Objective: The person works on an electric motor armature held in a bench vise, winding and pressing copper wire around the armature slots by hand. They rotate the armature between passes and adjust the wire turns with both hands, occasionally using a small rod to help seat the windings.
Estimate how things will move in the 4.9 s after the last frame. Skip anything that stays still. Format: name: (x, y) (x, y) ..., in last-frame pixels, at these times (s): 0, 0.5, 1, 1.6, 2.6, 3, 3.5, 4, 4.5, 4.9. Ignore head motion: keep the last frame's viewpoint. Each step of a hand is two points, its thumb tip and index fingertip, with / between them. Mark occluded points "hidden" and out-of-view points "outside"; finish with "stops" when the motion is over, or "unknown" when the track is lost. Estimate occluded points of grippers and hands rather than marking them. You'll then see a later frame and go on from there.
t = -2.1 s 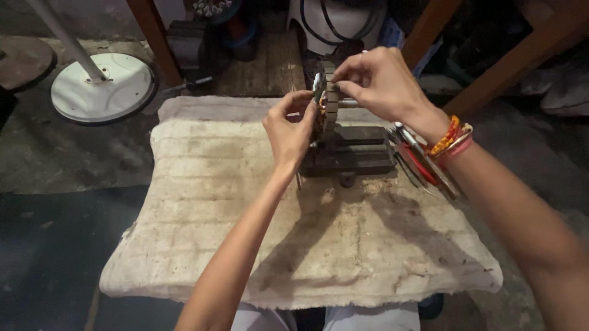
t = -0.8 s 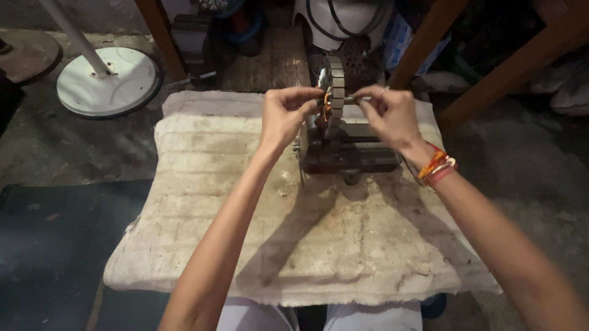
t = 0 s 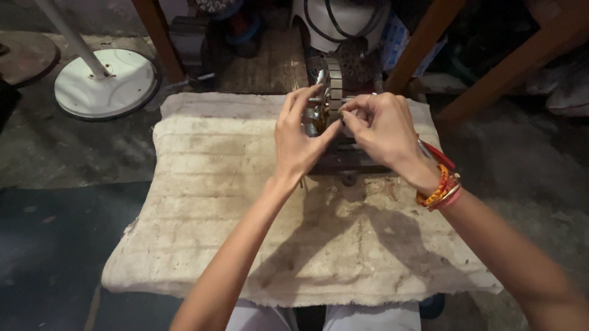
thin copper winding wire: (340, 112) (313, 104) (343, 86) (345, 111) (312, 109) (344, 84) (343, 112) (341, 116) (315, 114) (339, 89)
left hand: (338, 122)/(319, 83) (316, 106)/(317, 89) (319, 96)/(321, 87) (317, 100)/(320, 89) (316, 112)/(314, 93) (317, 99)/(315, 90) (313, 112)/(317, 97) (335, 130)/(322, 96) (315, 118)/(313, 96) (318, 100)/(315, 92)
right hand: (346, 113)/(344, 108) (325, 106)/(317, 101) (351, 89)/(347, 83) (359, 117)/(349, 112) (322, 109)/(316, 103) (355, 87)/(348, 79) (356, 117)/(346, 111) (349, 120)/(343, 113) (323, 119)/(317, 107) (350, 91)/(343, 83)

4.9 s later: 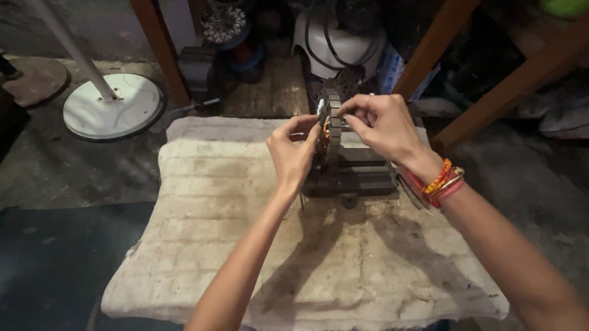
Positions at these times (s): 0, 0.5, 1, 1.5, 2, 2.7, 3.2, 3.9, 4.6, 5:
thin copper winding wire: (339, 114) (345, 124) (340, 142) (321, 142) (320, 120) (345, 121) (339, 144) (317, 142) (345, 125) (342, 139)
left hand: (318, 124)/(315, 117) (316, 125)/(318, 119) (323, 147)/(317, 119) (321, 149)/(315, 122) (313, 132)/(314, 122) (315, 121)/(313, 111) (311, 148)/(313, 123) (312, 135)/(310, 120) (311, 130)/(306, 117) (316, 146)/(314, 121)
right hand: (349, 116)/(342, 109) (353, 128)/(347, 122) (350, 144)/(341, 139) (330, 147)/(325, 139) (335, 121)/(322, 117) (357, 124)/(347, 117) (354, 148)/(344, 140) (330, 147)/(321, 138) (354, 128)/(347, 122) (354, 145)/(346, 135)

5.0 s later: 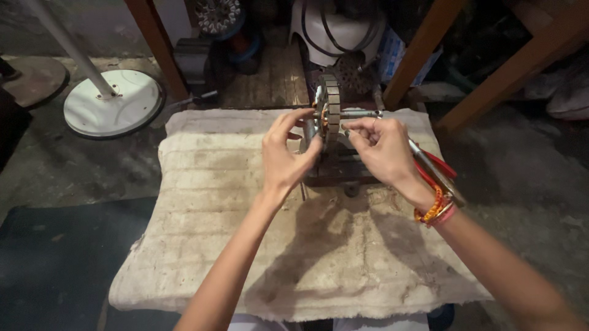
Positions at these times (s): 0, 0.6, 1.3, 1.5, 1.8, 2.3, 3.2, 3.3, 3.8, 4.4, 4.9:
thin copper winding wire: (342, 128) (320, 128) (344, 100) (343, 106) (343, 116) (342, 130) (339, 97) (343, 99) (343, 131) (338, 124) (303, 133)
left hand: (316, 135)/(313, 110) (319, 133)/(314, 109) (316, 113)/(315, 104) (318, 111)/(316, 103) (319, 116)/(321, 104) (322, 138)/(318, 113) (318, 107)/(317, 100) (317, 110)/(315, 102) (313, 136)/(321, 110) (333, 130)/(320, 110) (317, 131)/(317, 112)
right hand: (355, 133)/(347, 124) (327, 131)/(322, 123) (357, 101)/(348, 94) (354, 111)/(346, 103) (351, 122)/(346, 114) (353, 132)/(345, 124) (353, 100)/(345, 92) (357, 103)/(349, 96) (355, 138)/(347, 130) (346, 126)/(342, 119) (309, 135)/(305, 127)

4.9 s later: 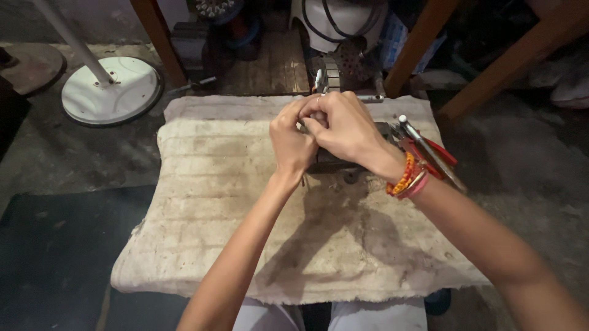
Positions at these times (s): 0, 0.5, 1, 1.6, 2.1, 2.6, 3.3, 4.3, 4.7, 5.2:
thin copper winding wire: (303, 120) (338, 80) (342, 89) (344, 96) (341, 111) (325, 112) (328, 81) (342, 110) (336, 110) (316, 93)
left hand: (317, 118)/(317, 98) (315, 97)/(315, 89) (318, 90)/(319, 80) (315, 103)/(321, 85) (324, 124)/(317, 90) (327, 116)/(319, 93) (316, 98)/(315, 87) (316, 117)/(321, 92) (331, 118)/(320, 90) (315, 104)/(314, 94)
right hand: (309, 121)/(304, 114) (348, 82)/(342, 75) (345, 92)/(341, 86) (353, 98)/(345, 92) (353, 115)/(343, 108) (332, 113)/(328, 105) (339, 82)/(332, 74) (358, 114)/(347, 106) (340, 113)/(339, 103) (322, 94)/(320, 86)

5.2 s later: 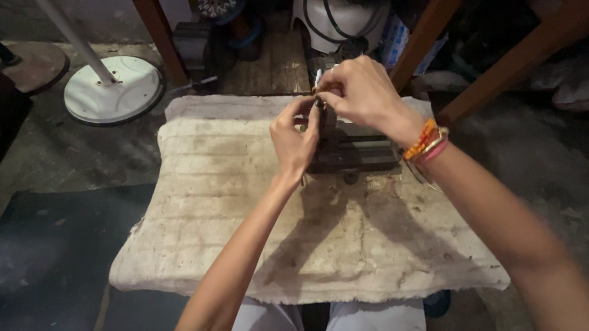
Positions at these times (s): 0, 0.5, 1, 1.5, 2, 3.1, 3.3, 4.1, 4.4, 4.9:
thin copper winding wire: (317, 93) (343, 85) (343, 95) (340, 114) (326, 107) (353, 114) (351, 110) (327, 121) (320, 112) (342, 85)
left hand: (315, 104)/(315, 94) (319, 91)/(318, 81) (316, 99)/(318, 83) (326, 124)/(321, 92) (329, 114)/(319, 94) (343, 113)/(321, 95) (343, 112)/(322, 96) (326, 122)/(319, 99) (316, 109)/(313, 97) (317, 100)/(313, 91)
right hand: (322, 94)/(320, 86) (347, 87)/(344, 80) (351, 102)/(343, 93) (351, 119)/(344, 110) (333, 111)/(329, 104) (367, 118)/(354, 111) (364, 112)/(351, 107) (338, 126)/(326, 117) (335, 117)/(323, 109) (348, 89)/(342, 82)

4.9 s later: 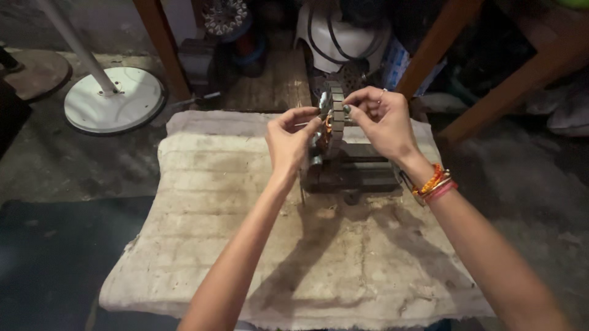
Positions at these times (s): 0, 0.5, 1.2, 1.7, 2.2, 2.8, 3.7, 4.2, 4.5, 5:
thin copper winding wire: (344, 106) (346, 132) (321, 135) (344, 105) (347, 138) (335, 138) (349, 109) (351, 142) (340, 140) (316, 134)
left hand: (318, 119)/(315, 109) (319, 128)/(323, 111) (325, 142)/(321, 114) (319, 117)/(318, 115) (314, 126)/(318, 114) (333, 141)/(324, 112) (317, 113)/(318, 111) (316, 138)/(319, 116) (330, 148)/(323, 113) (312, 127)/(312, 116)
right hand: (350, 110)/(344, 102) (353, 137)/(350, 130) (330, 140)/(325, 132) (355, 107)/(347, 99) (359, 144)/(350, 135) (346, 143)/(337, 134) (357, 112)/(352, 109) (365, 149)/(355, 141) (350, 145)/(342, 136) (326, 139)/(318, 130)

